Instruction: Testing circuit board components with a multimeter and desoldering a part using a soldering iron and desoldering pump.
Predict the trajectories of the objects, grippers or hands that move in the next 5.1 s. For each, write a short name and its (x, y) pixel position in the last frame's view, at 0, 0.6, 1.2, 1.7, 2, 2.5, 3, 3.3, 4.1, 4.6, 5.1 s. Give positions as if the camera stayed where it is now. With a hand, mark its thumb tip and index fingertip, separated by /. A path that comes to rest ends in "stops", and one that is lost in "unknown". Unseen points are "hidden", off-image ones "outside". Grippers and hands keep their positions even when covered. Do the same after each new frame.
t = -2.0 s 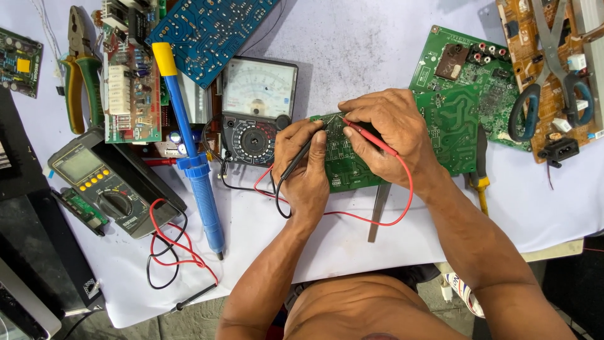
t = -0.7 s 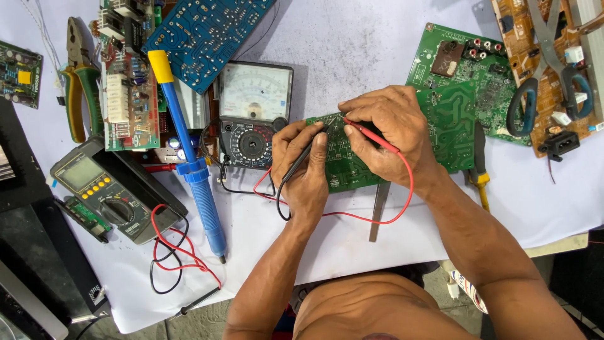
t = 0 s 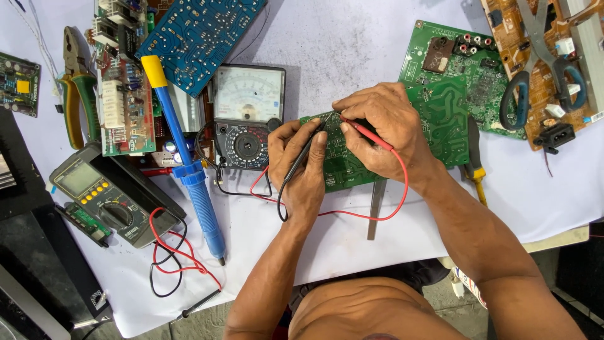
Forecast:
red multimeter probe: (366, 132) (364, 131) (366, 128) (376, 103) (371, 93) (391, 94) (391, 100) (390, 101) (391, 110) (389, 110) (385, 110)
black multimeter probe: (300, 156) (299, 156) (301, 155) (299, 149) (297, 134) (306, 138) (315, 138) (315, 139) stops
left hand: (322, 133)/(313, 118) (320, 132)/(312, 119) (321, 131)/(314, 118) (323, 123)/(316, 108) (320, 111)/(316, 101) (331, 117)/(327, 103) (340, 117)/(333, 99) (340, 117)/(334, 99) (337, 116)/(330, 99) stops
right hand: (342, 122)/(343, 120) (338, 121)/(340, 119) (339, 117)/(341, 115) (358, 98)/(357, 91) (352, 91)/(353, 87) (367, 93)/(361, 90) (366, 99)/(360, 91) (367, 100)/(360, 91) (365, 104)/(359, 93) (365, 104)/(356, 92) (359, 105)/(351, 93)

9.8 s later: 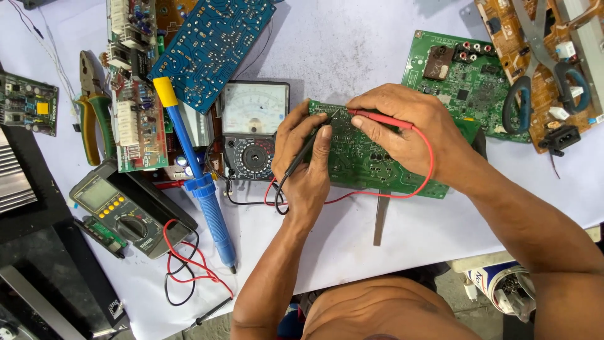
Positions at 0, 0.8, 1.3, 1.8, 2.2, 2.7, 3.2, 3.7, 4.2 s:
red multimeter probe: (384, 119) (381, 106) (380, 109) (377, 111) (377, 116) (373, 117) (370, 118) stops
right hand: (358, 118)/(348, 105) (350, 107)/(347, 103) (352, 111)/(348, 103) (349, 112)/(346, 105) (350, 115)/(343, 106) (347, 116)/(339, 106) (345, 117)/(336, 105) stops

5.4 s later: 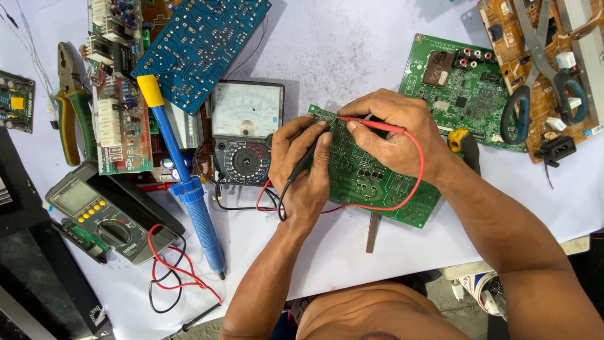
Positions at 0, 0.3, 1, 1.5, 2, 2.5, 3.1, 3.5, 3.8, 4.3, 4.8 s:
red multimeter probe: (376, 125) (374, 125) (376, 124) (372, 124) (365, 124) (368, 125) (366, 125) (369, 123) (369, 124) (375, 127) (405, 102)
black multimeter probe: (304, 160) (304, 159) (304, 158) (299, 160) (295, 160) (296, 160) (297, 158) (295, 160) (296, 159) (296, 159) (287, 182)
left hand: (326, 135)/(321, 123) (326, 134)/(321, 123) (326, 132)/(320, 121) (319, 133)/(314, 122) (313, 133)/(310, 122) (315, 133)/(312, 123) (315, 131)/(311, 120) (315, 132)/(312, 122) (318, 131)/(315, 124) (317, 133)/(316, 126) (313, 153)/(311, 137)
right hand: (349, 122)/(342, 114) (350, 121)/(343, 112) (352, 121)/(343, 112) (346, 124)/(337, 112) (340, 125)/(329, 111) (342, 127)/(332, 113) (340, 125)/(332, 110) (342, 123)/(333, 109) (343, 123)/(335, 111) (348, 128)/(338, 116) (377, 99)/(368, 88)

